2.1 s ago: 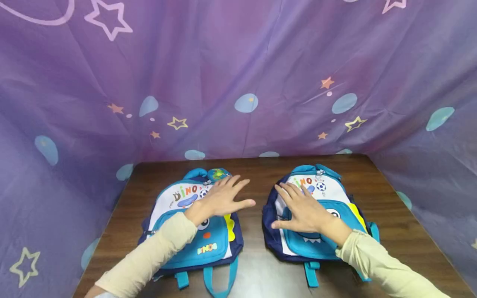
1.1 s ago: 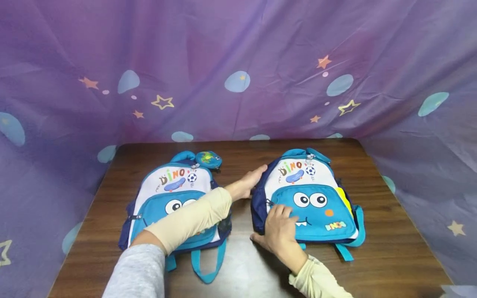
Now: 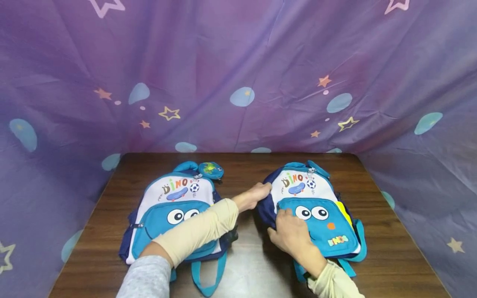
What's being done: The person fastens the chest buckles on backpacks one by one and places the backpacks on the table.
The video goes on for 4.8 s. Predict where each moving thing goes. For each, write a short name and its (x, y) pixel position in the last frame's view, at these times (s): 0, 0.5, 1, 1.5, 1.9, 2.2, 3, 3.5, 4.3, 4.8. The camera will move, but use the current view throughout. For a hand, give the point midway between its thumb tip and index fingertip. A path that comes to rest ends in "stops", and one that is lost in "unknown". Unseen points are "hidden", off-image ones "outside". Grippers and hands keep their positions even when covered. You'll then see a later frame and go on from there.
blue and white dinosaur backpack: (310, 210) (316, 206) (316, 197) (329, 190) (327, 184) (323, 180) (303, 189) (298, 200) (293, 199) (294, 199)
left hand: (277, 190) (286, 174) (274, 175) (278, 181) (280, 181) (282, 180) (263, 172) (265, 179) (262, 181) (262, 208)
right hand: (282, 221) (303, 206) (325, 196) (352, 190) (358, 188) (363, 188) (355, 178) (332, 192) (325, 191) (311, 199)

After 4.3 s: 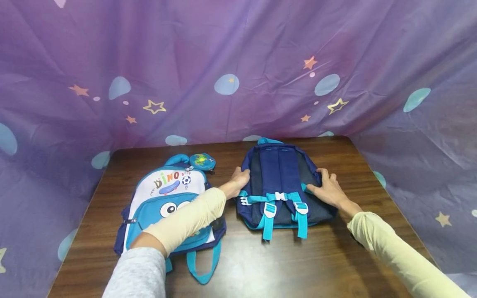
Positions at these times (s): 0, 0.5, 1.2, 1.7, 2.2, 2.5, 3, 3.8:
left hand: (253, 170) (254, 197) (254, 200) (269, 180) (285, 180) (290, 180) (294, 185) (263, 183)
right hand: (317, 176) (302, 184) (292, 194) (299, 184) (304, 181) (302, 182) (301, 187) (279, 187)

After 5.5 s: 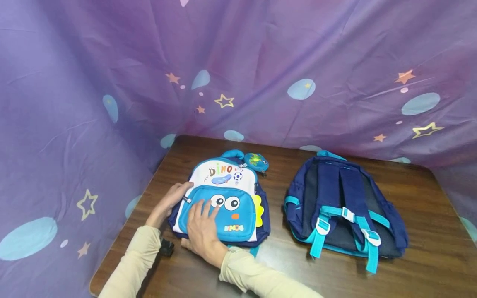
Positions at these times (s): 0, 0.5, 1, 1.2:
dinosaur backpack with round coin pouch: (220, 202) (219, 198) (227, 184) (224, 177)
left hand: (199, 186) (202, 175) (221, 152) (228, 145)
right hand: (197, 220) (198, 211) (215, 189) (220, 183)

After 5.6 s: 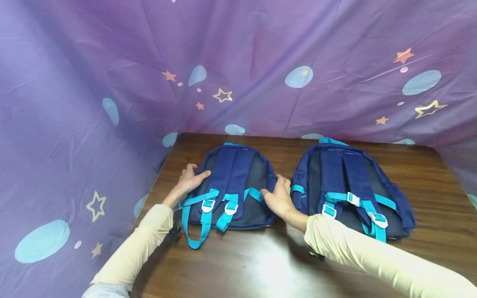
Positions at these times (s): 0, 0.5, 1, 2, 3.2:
left hand: (209, 169) (186, 201) (184, 202) (218, 169) (237, 173)
right hand: (275, 182) (236, 194) (230, 199) (258, 174) (243, 177)

